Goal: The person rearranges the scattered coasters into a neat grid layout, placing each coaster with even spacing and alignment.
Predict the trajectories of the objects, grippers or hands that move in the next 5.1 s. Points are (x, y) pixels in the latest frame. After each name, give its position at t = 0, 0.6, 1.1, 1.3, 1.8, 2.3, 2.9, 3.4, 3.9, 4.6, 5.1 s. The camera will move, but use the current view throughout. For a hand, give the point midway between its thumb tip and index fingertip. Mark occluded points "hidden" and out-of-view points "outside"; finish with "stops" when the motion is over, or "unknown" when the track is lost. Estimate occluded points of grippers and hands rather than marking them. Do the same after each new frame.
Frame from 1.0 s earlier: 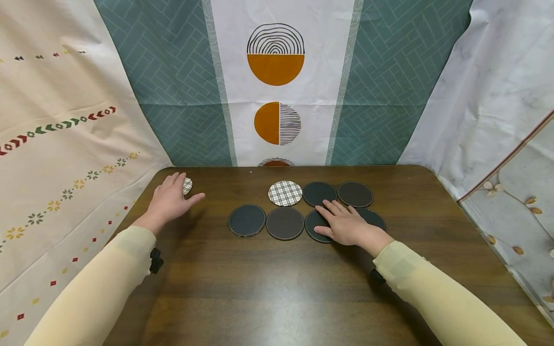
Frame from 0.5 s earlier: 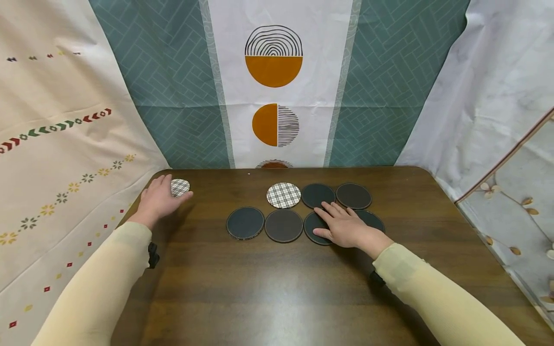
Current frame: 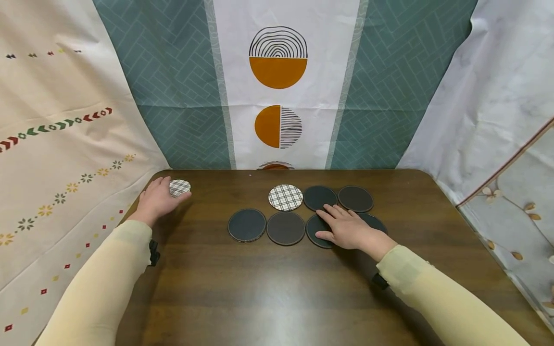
white plaid round coaster: (177, 188) (176, 190) (177, 191) (176, 191) (176, 191) (188, 191) (205, 192) (214, 193) (224, 193) (231, 191) (245, 188)
left hand: (175, 185) (169, 184) (171, 181) (169, 181) (167, 182) (180, 182) (196, 182) (204, 183) (213, 183) (219, 181) (232, 179)
right hand: (314, 223) (314, 221) (301, 207) (296, 202) (283, 193) (266, 194) (250, 189) (239, 188) (236, 188) (245, 183) (259, 182)

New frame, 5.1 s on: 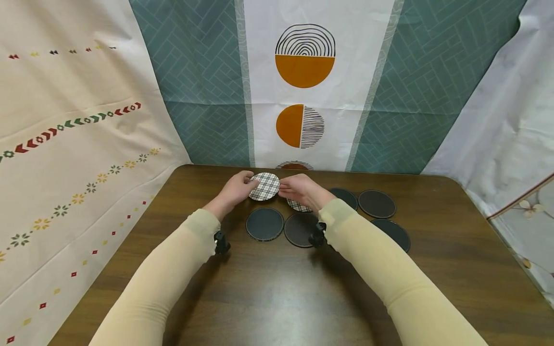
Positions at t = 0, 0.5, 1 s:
right hand: (278, 181) (280, 187) (281, 192)

